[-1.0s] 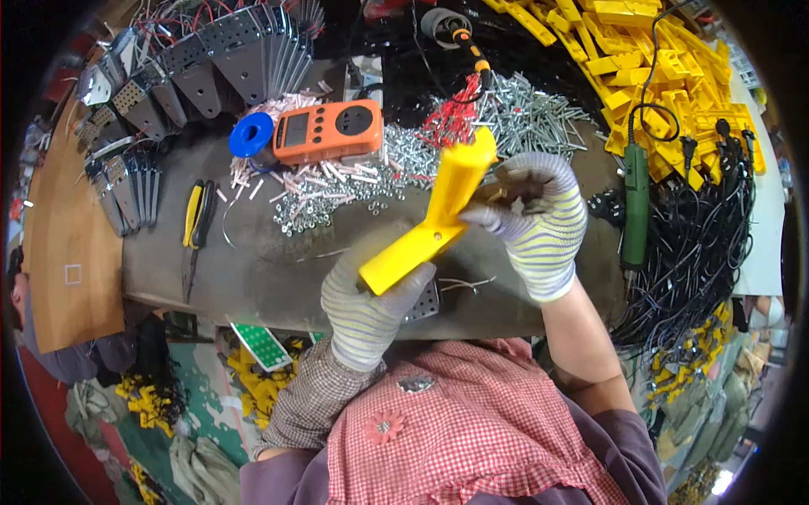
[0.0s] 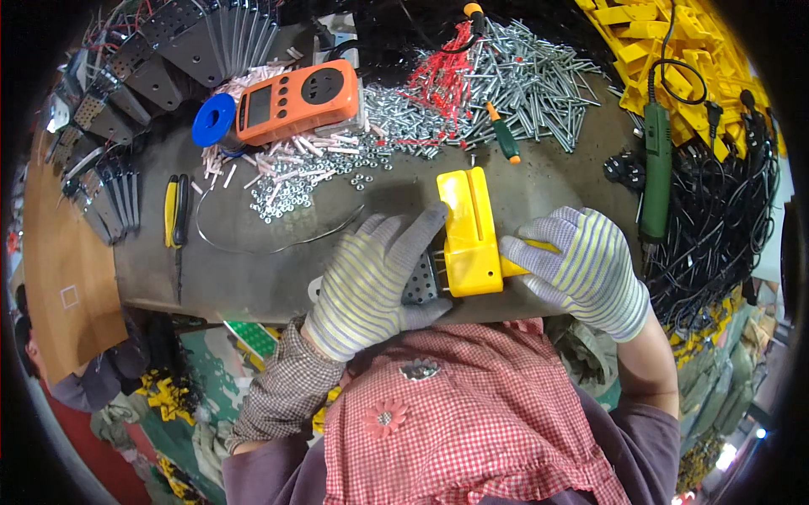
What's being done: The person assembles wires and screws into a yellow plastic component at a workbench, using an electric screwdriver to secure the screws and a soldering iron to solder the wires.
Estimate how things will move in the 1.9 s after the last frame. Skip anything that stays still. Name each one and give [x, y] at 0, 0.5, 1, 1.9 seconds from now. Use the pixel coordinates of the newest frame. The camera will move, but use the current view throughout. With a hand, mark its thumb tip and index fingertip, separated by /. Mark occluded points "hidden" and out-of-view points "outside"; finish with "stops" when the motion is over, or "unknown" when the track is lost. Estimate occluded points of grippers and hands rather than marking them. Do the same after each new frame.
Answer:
yellow plastic housing with handle: [478, 246] [464, 237] stops
green electric screwdriver: [656, 173] [656, 173] [659, 151] [705, 156]
left hand: [442, 305]/[442, 203] [453, 291]/[436, 178] [443, 294]/[455, 173] [444, 299]/[461, 181]
right hand: [529, 264]/[510, 251] [501, 269]/[498, 237] [653, 186]/[683, 154] [680, 182]/[716, 162]

